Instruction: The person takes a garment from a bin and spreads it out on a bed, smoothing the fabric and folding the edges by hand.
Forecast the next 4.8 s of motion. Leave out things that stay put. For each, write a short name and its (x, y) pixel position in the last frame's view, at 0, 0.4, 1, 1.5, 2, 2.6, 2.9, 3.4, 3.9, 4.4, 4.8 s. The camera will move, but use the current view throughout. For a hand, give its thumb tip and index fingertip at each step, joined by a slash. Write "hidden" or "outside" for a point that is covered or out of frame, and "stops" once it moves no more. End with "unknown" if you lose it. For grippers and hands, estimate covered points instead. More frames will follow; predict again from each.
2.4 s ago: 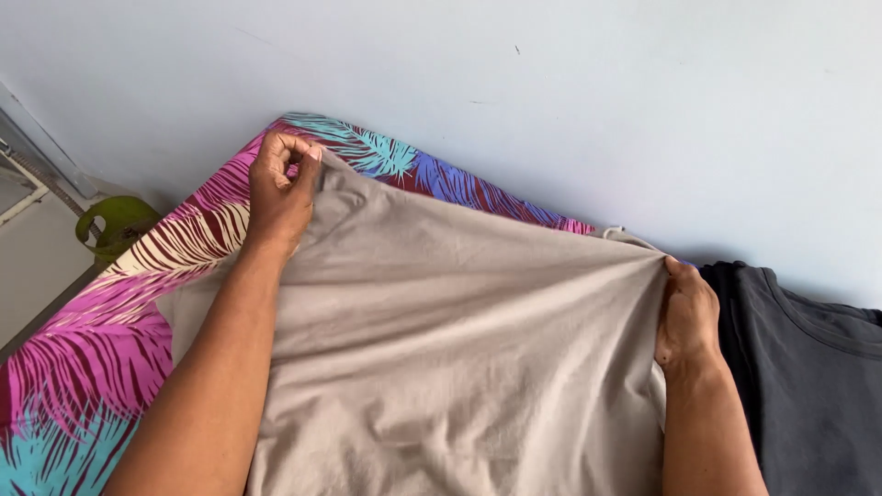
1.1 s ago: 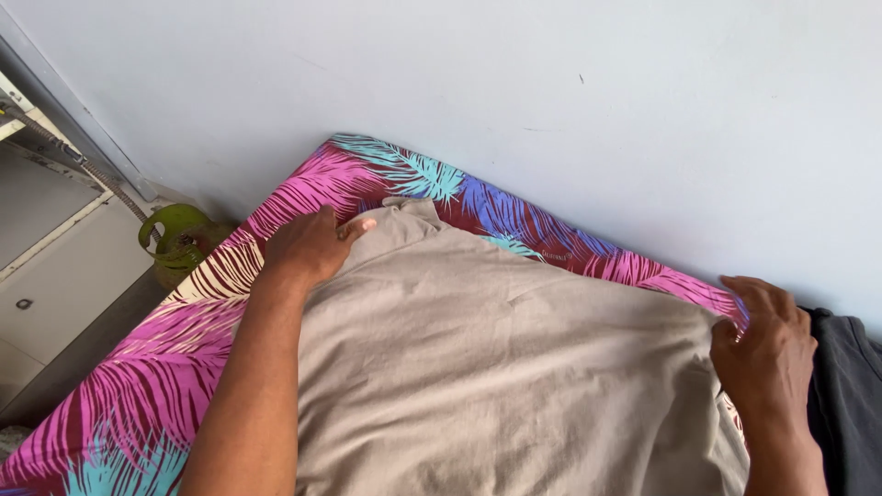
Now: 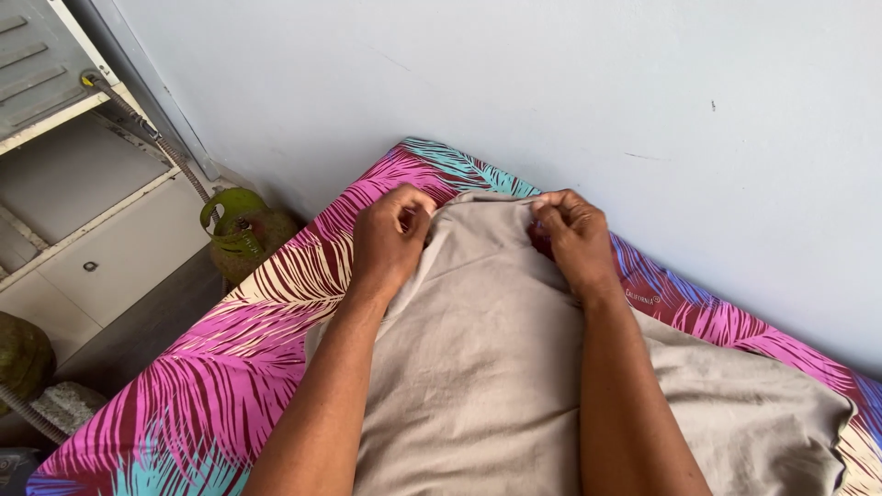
left hand: (427, 219)/(429, 211) (454, 269)/(460, 262) (454, 210)/(438, 233) (460, 191)/(465, 191) (402, 159)/(418, 161) (388, 255)/(389, 263) (381, 229)/(373, 226) (426, 240)/(427, 231) (426, 231)/(423, 219) (414, 229)/(431, 218) (439, 232)/(440, 233)
right hand: (538, 207)/(532, 209) (499, 241)/(486, 228) (517, 220)/(514, 212) (513, 212)/(516, 213) (544, 197)/(543, 194) (504, 232)/(509, 223) (539, 213)/(531, 202) (506, 229)/(506, 211) (515, 222)/(522, 209) (541, 213)/(538, 214) (507, 227)/(518, 223)

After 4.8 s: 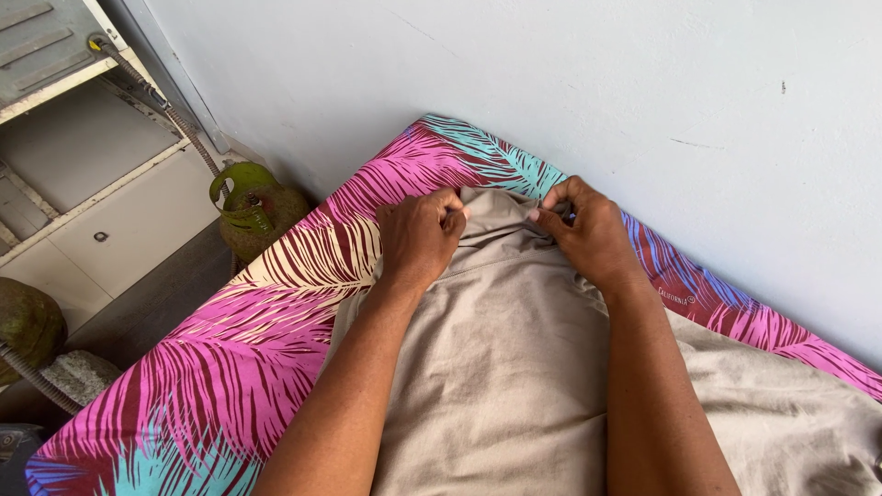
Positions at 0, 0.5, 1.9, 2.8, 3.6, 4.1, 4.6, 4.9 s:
beige T-shirt: (537, 406) (537, 408) (516, 380) (513, 394) (524, 391) (523, 395) (522, 392) (509, 390)
left hand: (460, 218)/(462, 220) (451, 229)/(435, 231) (427, 211)/(431, 190) (434, 202)/(430, 190) (426, 196)/(421, 172) (420, 205)/(407, 186) (372, 258)/(371, 215) (361, 283)/(356, 231)
right hand: (535, 215)/(547, 212) (543, 211)/(564, 182) (494, 165)/(498, 160) (493, 171)/(479, 147) (553, 221)/(554, 207) (541, 193)/(550, 178) (573, 188)/(563, 179) (500, 154)/(492, 124)

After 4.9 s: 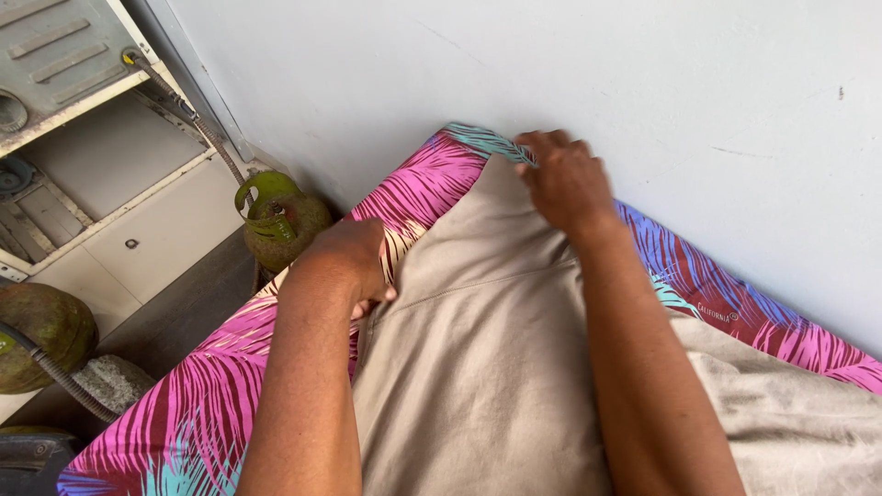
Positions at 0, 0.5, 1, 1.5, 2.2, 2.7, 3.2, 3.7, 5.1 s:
beige T-shirt: (537, 413) (528, 424) (525, 412) (531, 412) (549, 408) (533, 409) (531, 411) (529, 407) (562, 438)
left hand: (386, 300)/(381, 247) (394, 328)/(396, 248) (348, 286)/(341, 288) (360, 292)/(352, 288) (379, 265)/(358, 279) (381, 268)/(372, 275) (385, 269)/(381, 262) (379, 268)/(378, 261) (380, 272)/(364, 267)
right hand: (526, 168)/(518, 137) (491, 180)/(498, 174) (515, 148)/(520, 156) (502, 186)/(485, 149) (624, 206)/(610, 212) (509, 161)/(505, 139) (523, 146)/(511, 136) (507, 145)/(525, 150) (742, 210)/(698, 221)

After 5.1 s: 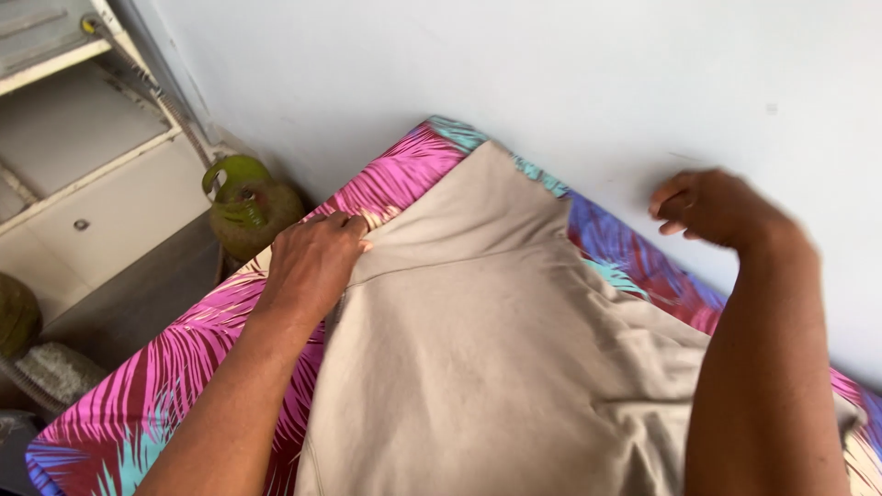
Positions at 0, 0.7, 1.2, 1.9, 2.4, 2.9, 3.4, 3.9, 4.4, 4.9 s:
beige T-shirt: (531, 406) (561, 433) (575, 429) (552, 409) (563, 413) (561, 414) (563, 411) (567, 412) (555, 409) (549, 407)
left hand: (364, 251)/(349, 246) (615, 299)/(618, 264) (605, 290)/(597, 278) (601, 266)/(595, 266) (605, 264)/(592, 263) (613, 265)/(592, 267) (610, 266)/(591, 265) (609, 266)/(590, 265) (608, 264)/(587, 263) (597, 259)/(584, 258)
right hand: (691, 205)/(654, 214) (833, 392)/(836, 397) outside/(868, 404) (803, 398)/(812, 371) outside outside outside (865, 386)/outside (881, 390)/(865, 396) (837, 386)/(873, 373)

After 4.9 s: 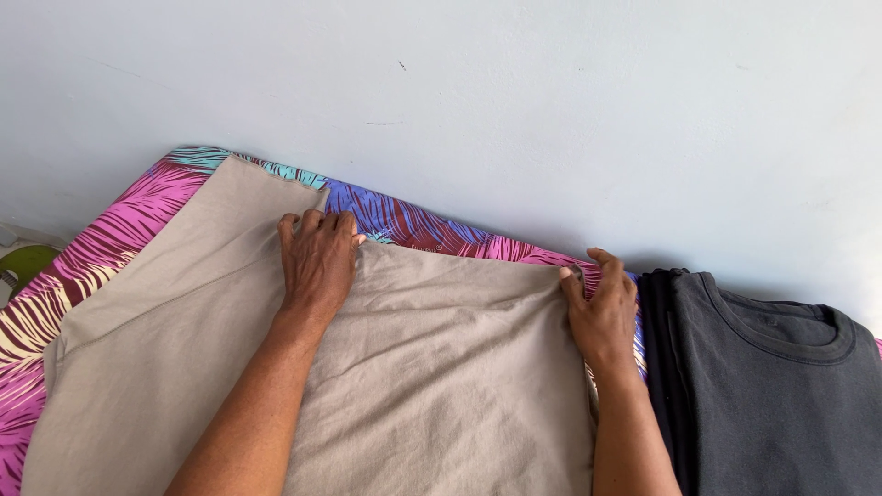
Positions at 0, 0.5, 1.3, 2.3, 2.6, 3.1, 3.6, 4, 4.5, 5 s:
beige T-shirt: (345, 386) (345, 383) (345, 385) (345, 387) (346, 386) (345, 389) (346, 386) (347, 406) (322, 478) outside
left hand: (360, 235)/(348, 238) (362, 229)/(347, 232) (401, 249)/(392, 232) (391, 251)/(399, 236) (402, 257)/(395, 249) (400, 258)/(395, 235) (400, 250)/(391, 241) (410, 320)/(405, 289) outside outside
right hand: (566, 274)/(591, 254) (588, 270)/(594, 263) (587, 273)/(588, 270) (591, 272)/(590, 264) (564, 273)/(577, 279) (585, 264)/(588, 275) (584, 273)/(594, 256) (578, 299)/(590, 259) outside/(568, 458) outside

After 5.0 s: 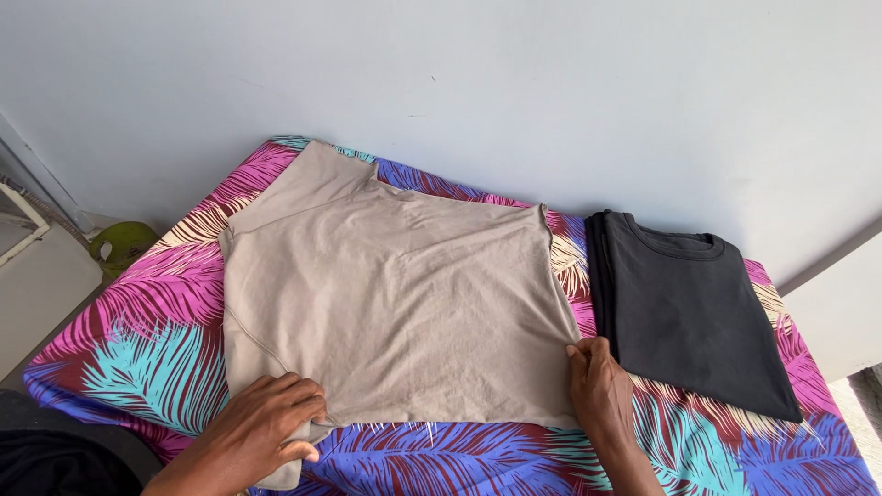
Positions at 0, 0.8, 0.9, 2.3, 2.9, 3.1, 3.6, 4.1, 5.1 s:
beige T-shirt: (386, 306) (393, 303) (395, 302) (394, 279) stops
left hand: (314, 465)/(319, 423) (248, 408)/(270, 409) (235, 420)/(267, 421) (534, 293)/(547, 281) (538, 290)/(541, 278) (540, 290)/(544, 273) (545, 287)/(547, 267) (567, 288)/(566, 275) (567, 303)/(563, 270)
right hand: (574, 351)/(581, 355) (607, 422)/(606, 388) (634, 430)/(629, 398) (549, 295)/(552, 295) (576, 290)/(573, 288) (578, 295)/(569, 297) (564, 294)/(567, 301) (577, 301)/(581, 303) (566, 298)/(566, 297)

